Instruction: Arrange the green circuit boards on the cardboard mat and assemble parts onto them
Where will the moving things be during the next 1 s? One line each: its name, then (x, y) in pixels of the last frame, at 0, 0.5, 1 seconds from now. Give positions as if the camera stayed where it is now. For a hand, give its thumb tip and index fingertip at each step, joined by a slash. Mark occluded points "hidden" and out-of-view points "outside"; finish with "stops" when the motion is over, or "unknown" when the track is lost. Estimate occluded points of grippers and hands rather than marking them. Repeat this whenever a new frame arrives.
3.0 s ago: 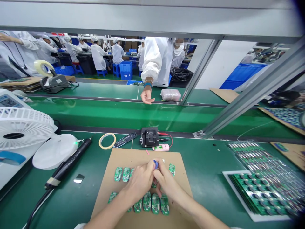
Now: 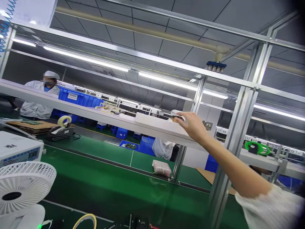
white foam parts tray: (161, 125) (160, 121) (180, 139)
right hand: (177, 119)/(175, 116) (173, 130)/(171, 120) (194, 155)/(183, 144)

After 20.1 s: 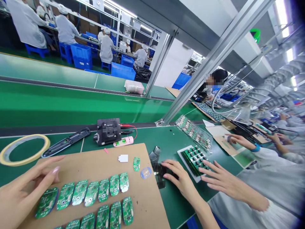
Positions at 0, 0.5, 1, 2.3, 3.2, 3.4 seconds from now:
small stack of dark square sheets: (162, 170) (168, 169) (153, 222) (157, 222) stops
right hand: (165, 171)/(161, 165) (170, 171)/(170, 171) (160, 219)/(156, 220) (165, 213)/(153, 207) (162, 203)/(157, 203) (168, 185)/(162, 185)

